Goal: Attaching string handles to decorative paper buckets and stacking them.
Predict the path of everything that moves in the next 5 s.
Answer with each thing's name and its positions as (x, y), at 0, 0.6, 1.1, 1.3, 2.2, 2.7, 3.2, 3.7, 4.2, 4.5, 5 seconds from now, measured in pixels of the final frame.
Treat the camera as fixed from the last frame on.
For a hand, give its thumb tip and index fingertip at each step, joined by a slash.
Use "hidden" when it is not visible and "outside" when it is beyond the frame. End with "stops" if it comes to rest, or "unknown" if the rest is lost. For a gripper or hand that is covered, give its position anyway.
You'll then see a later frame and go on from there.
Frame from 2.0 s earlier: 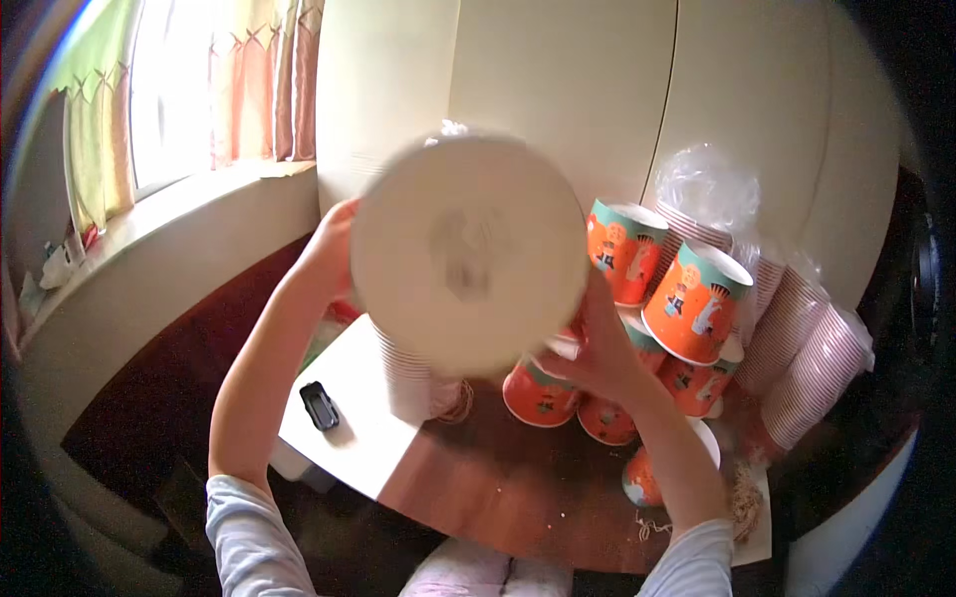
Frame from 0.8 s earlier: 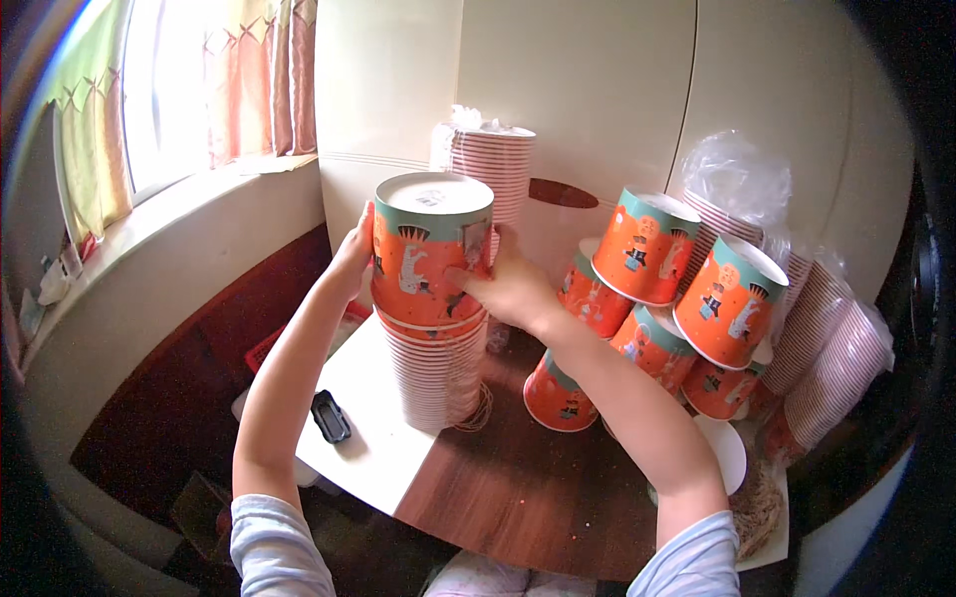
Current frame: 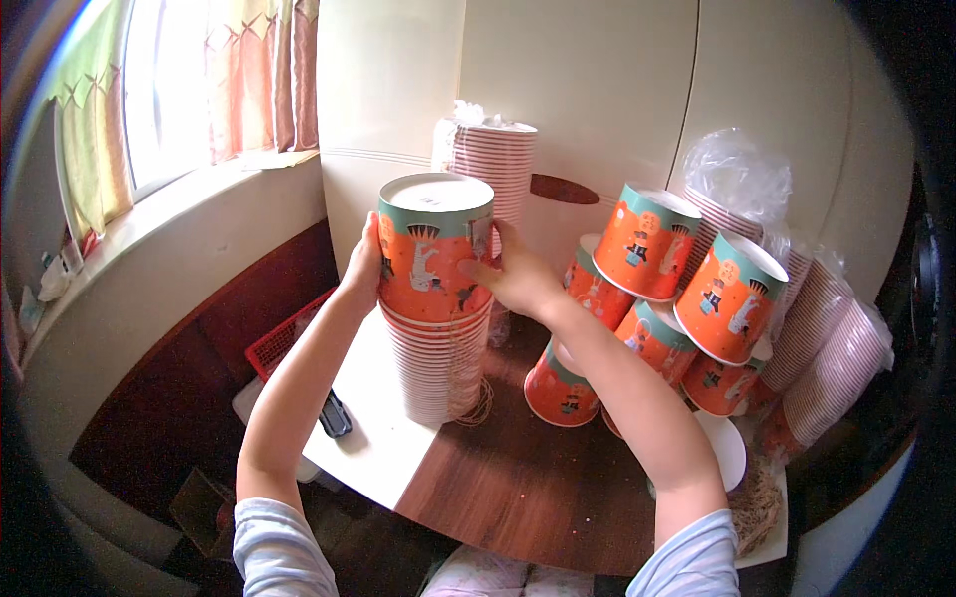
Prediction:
orange and teal paper bucket: (647, 243) (647, 243) (647, 243) (647, 243) (647, 243) (644, 243) (651, 227) (636, 282) (601, 473) (600, 500) (566, 543)
left hand: (367, 213)/(399, 222) (357, 223)/(387, 226) (456, 218)/(441, 212) (455, 229)/(441, 224) (451, 236)/(439, 232) (447, 237)/(437, 233) (450, 237)/(436, 231) (475, 282)/(456, 223) (529, 432)/(528, 429) (536, 461)/(543, 450) (541, 478)/(541, 473)
right hand: (461, 267)/(494, 219) (458, 267)/(494, 226) (454, 256)/(482, 187) (452, 270)/(475, 202) (648, 237)/(661, 189) (664, 254)/(680, 204) (675, 211)/(678, 205) (723, 285)/(720, 280) (685, 467)/(682, 469) (678, 509)/(680, 505) (646, 581)/(637, 572)

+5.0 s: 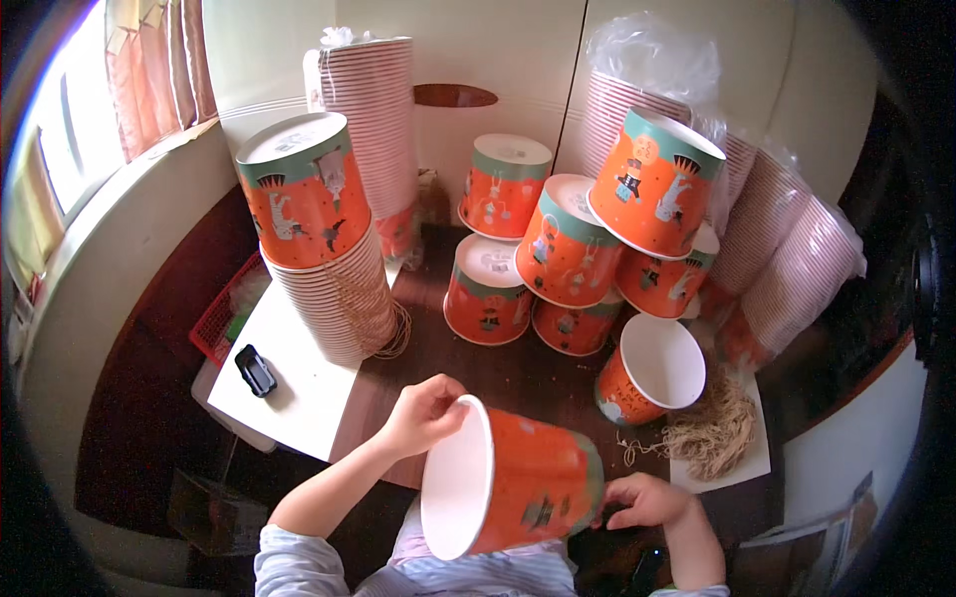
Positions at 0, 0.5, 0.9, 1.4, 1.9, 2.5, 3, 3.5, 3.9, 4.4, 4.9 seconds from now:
orange and teal paper bucket: (508, 479) (510, 540) (506, 543) (501, 526) (498, 471) (523, 465) (529, 468) stops
piece of jute string: (639, 446) (639, 446) (639, 446) (639, 446) (625, 436) (623, 438) (640, 430) (624, 443) (612, 436) stops
left hand: (463, 408)/(463, 403) (492, 486)/(487, 478) (495, 492)/(499, 482) (469, 458)/(467, 452) (447, 425)/(444, 416) (467, 429)/(463, 422) (471, 434)/(470, 427) (466, 445)/(474, 436) stops
right hand: (606, 518)/(594, 507) (524, 482)/(519, 471) (513, 488)/(510, 477) (563, 438)/(564, 430) (620, 443)/(625, 438) (624, 444)/(628, 443) (634, 437)/(641, 434) (508, 453)/(510, 446) (497, 438)/(500, 436) stops

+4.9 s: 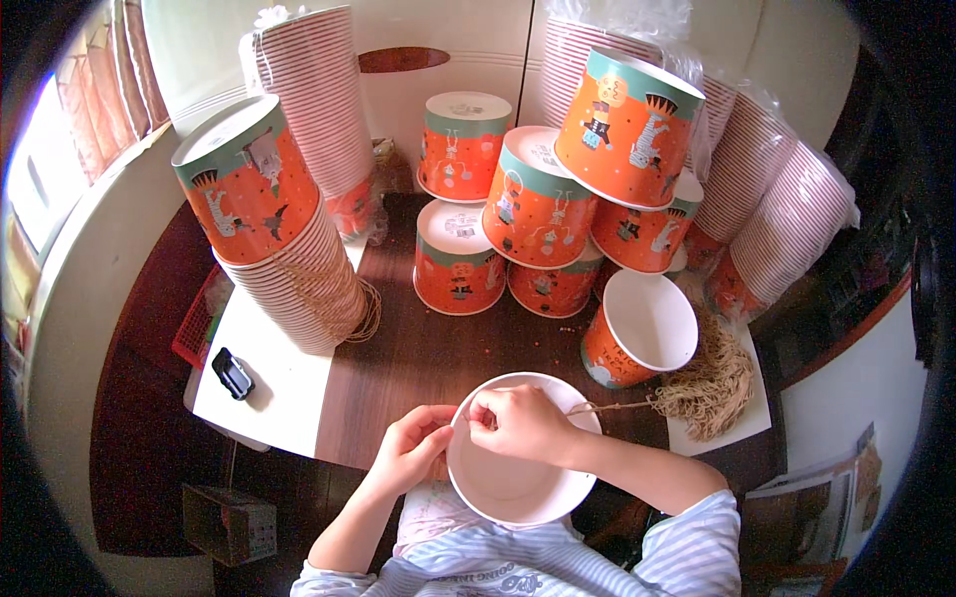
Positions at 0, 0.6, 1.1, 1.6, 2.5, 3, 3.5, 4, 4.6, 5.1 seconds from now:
orange and teal paper bucket: (523, 451) (523, 452) (524, 450) (525, 448) (525, 448) (525, 448) (525, 448) (525, 448) (547, 410) (548, 409)
piece of jute string: (597, 407) (597, 408) (603, 410) (557, 416) (555, 403) (520, 408) (482, 412) (496, 453) (503, 417) (490, 399)
left hand: (450, 428)/(459, 411) (450, 424)/(458, 409) (445, 421)/(448, 411) (407, 412)/(408, 409) (335, 389)/(336, 392) (326, 382)/(331, 381) (418, 388)/(416, 388) (473, 407)/(478, 397) (495, 406)/(500, 401) (482, 399)/(499, 410)
right hand: (477, 424)/(480, 419) (473, 420)/(473, 414) (486, 422)/(488, 406) (663, 410)/(660, 409) (771, 347)/(766, 349) (754, 348)/(754, 344) (516, 436)/(508, 409) (524, 528)/(519, 485) (546, 436)/(524, 429) (517, 409)/(500, 396)

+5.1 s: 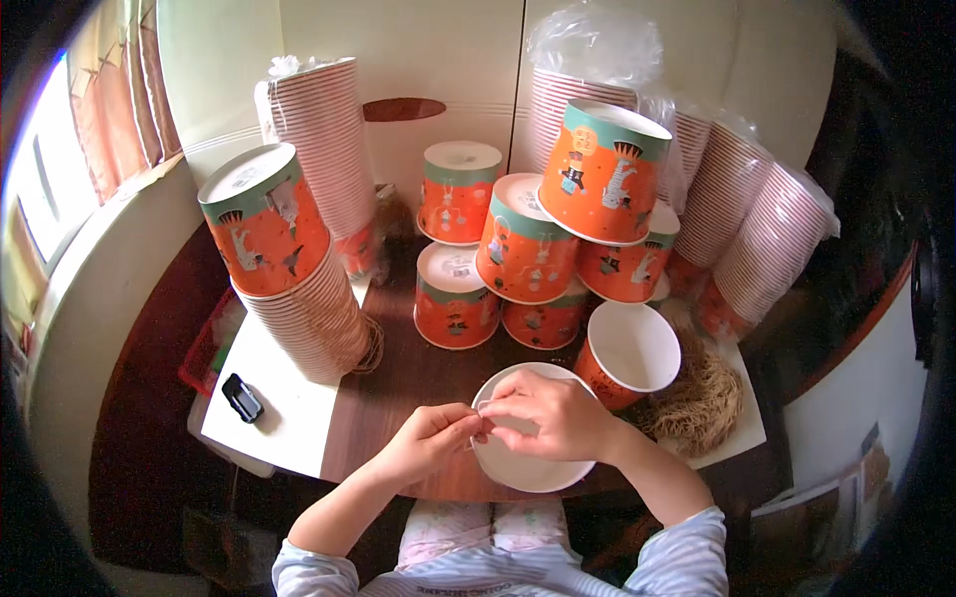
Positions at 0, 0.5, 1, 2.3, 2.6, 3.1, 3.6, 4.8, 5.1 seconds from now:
piece of jute string: (482, 419) (480, 419) (481, 417) (471, 436) (472, 440) stops
left hand: (475, 419)/(491, 430) (475, 411)/(492, 425) (475, 412)/(486, 426) (477, 447)/(468, 402) (469, 445)/(468, 391) (465, 442)/(466, 386) (458, 458)/(455, 440) (468, 447)/(467, 438) (465, 448)/(469, 444)
right hand: (507, 426)/(491, 414) (497, 428)/(490, 412) (489, 428)/(496, 421) (479, 445)/(478, 434) (484, 445)/(481, 437) (485, 444)/(484, 438) stops

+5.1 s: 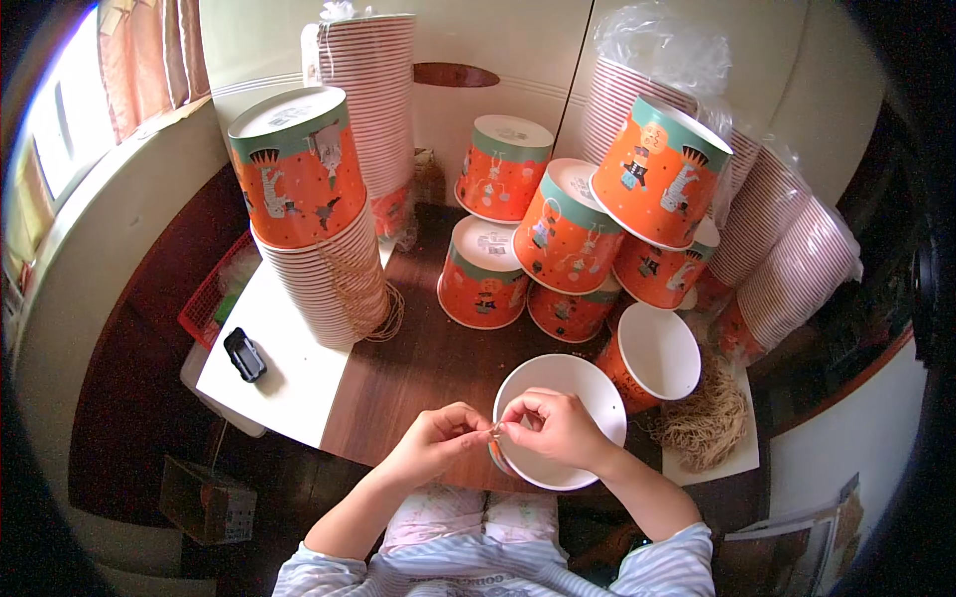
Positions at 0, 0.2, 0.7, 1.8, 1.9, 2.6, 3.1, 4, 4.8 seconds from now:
orange and teal paper bucket: (559, 422) (559, 422) (559, 422) (559, 422) (559, 422) (559, 422) (559, 422) (559, 422) (539, 407)
piece of jute string: (496, 430) (496, 426) (506, 430) (493, 424) (492, 423) (487, 418) (479, 452) (477, 484) (486, 499)
left hand: (485, 435)/(488, 431) (482, 429)/(487, 429) (493, 426)/(500, 426) (475, 412)/(474, 412) (470, 409)/(469, 410) (452, 395)/(447, 398) (436, 423)/(435, 418) (466, 510)/(467, 504) (484, 460)/(487, 460)
right hand: (505, 426)/(508, 423) (515, 431)/(516, 412) (510, 441)/(516, 428) (511, 431)/(515, 423) (511, 431)/(515, 424) (520, 439)/(527, 437) (509, 512)/(513, 489) (456, 532)/(455, 529) (486, 550)/(480, 547)

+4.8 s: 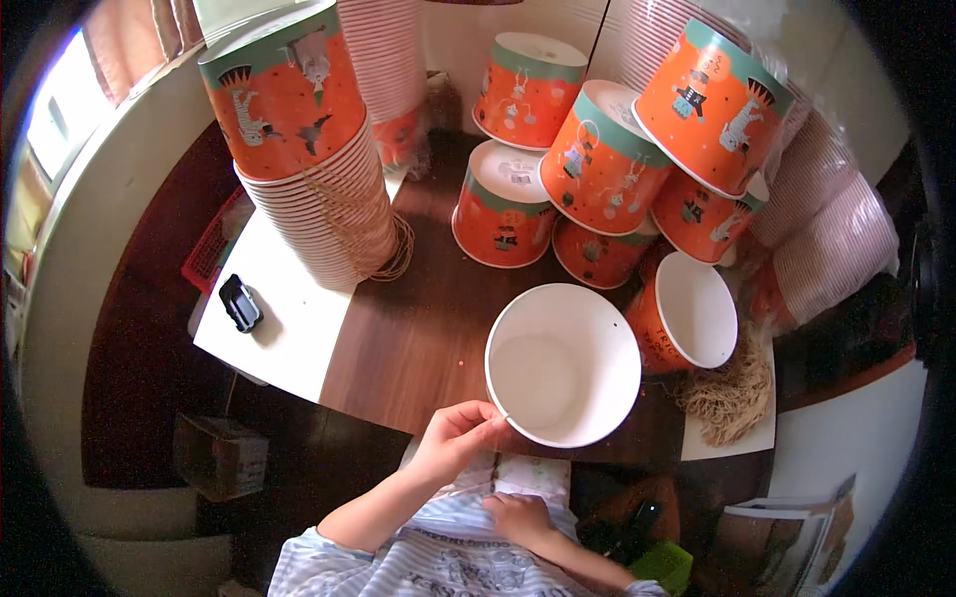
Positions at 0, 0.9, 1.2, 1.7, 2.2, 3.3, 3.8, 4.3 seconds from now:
orange and teal paper bucket: (563, 366) (585, 345) (588, 341) (587, 341) (537, 391) (517, 391) stops
piece of jute string: (497, 460) (498, 465) (497, 469) (528, 420) hidden (615, 422) (640, 448) (579, 501)
left hand: (497, 422)/(500, 422) (537, 391)/(537, 399) (532, 387)/(532, 389) (497, 340)/(520, 322) (551, 472)/(568, 455) (438, 365)/(451, 324) (409, 379)/(420, 358) (493, 541)/(506, 521)
right hand: (494, 510)/(487, 506) (493, 512)/(488, 509) (492, 520)/(497, 514) (561, 537)/(565, 537) (700, 470)/(657, 505) (703, 438)/(705, 424) (728, 460)/(729, 454) (518, 562)/(545, 561)

